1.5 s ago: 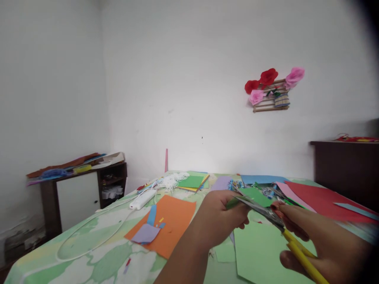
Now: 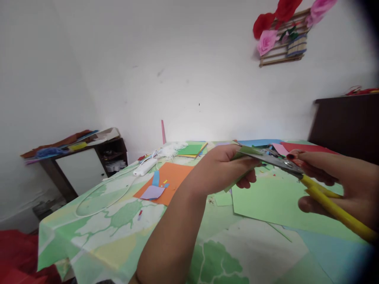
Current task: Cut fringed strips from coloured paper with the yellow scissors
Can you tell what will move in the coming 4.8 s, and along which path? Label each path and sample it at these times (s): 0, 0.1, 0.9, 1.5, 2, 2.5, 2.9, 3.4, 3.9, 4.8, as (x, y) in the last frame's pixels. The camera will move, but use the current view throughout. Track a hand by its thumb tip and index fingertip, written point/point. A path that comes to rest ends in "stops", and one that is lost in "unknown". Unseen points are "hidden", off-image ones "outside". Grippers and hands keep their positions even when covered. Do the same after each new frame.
yellow-handled scissors: hidden (296, 172) (307, 179) (302, 174) (303, 172) (305, 169) (306, 175) (302, 176) (303, 177) (297, 177)
left hand: (261, 160)/(254, 173) (260, 159)/(253, 174) (258, 161)/(256, 181) (255, 159)/(256, 179) (260, 164)/(260, 178) (259, 158)/(263, 163) (257, 165)/(263, 168) (260, 162)/(261, 174) (258, 166)/(260, 176) (264, 167)/(257, 178)

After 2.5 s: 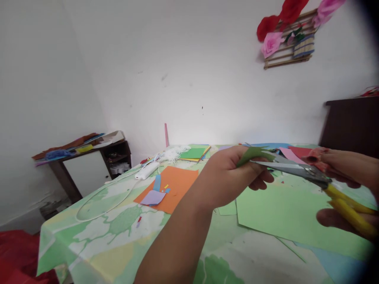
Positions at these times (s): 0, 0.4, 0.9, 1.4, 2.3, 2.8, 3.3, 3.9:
yellow-handled scissors: (320, 180) (322, 186) (317, 188) (318, 188) (310, 188) (303, 189) (308, 194) (301, 191)
small green paper piece: (252, 155) (253, 161) (252, 164) (254, 166) (251, 166) (246, 163) (248, 166) (247, 166)
left hand: (266, 167)/(271, 173) (263, 175)/(270, 180) (267, 172)/(269, 187) (265, 176)/(267, 188) (272, 177)/(264, 190) (250, 179)/(264, 181) (259, 178)/(268, 191) (257, 178)/(261, 191)
right hand: (305, 205)/(303, 166) (295, 196)/(292, 160) (306, 212)/(296, 157) (307, 212)/(293, 164) (298, 205)/(294, 173) (290, 217)/(289, 161) (294, 233)/(297, 172) (289, 216)/(288, 184)

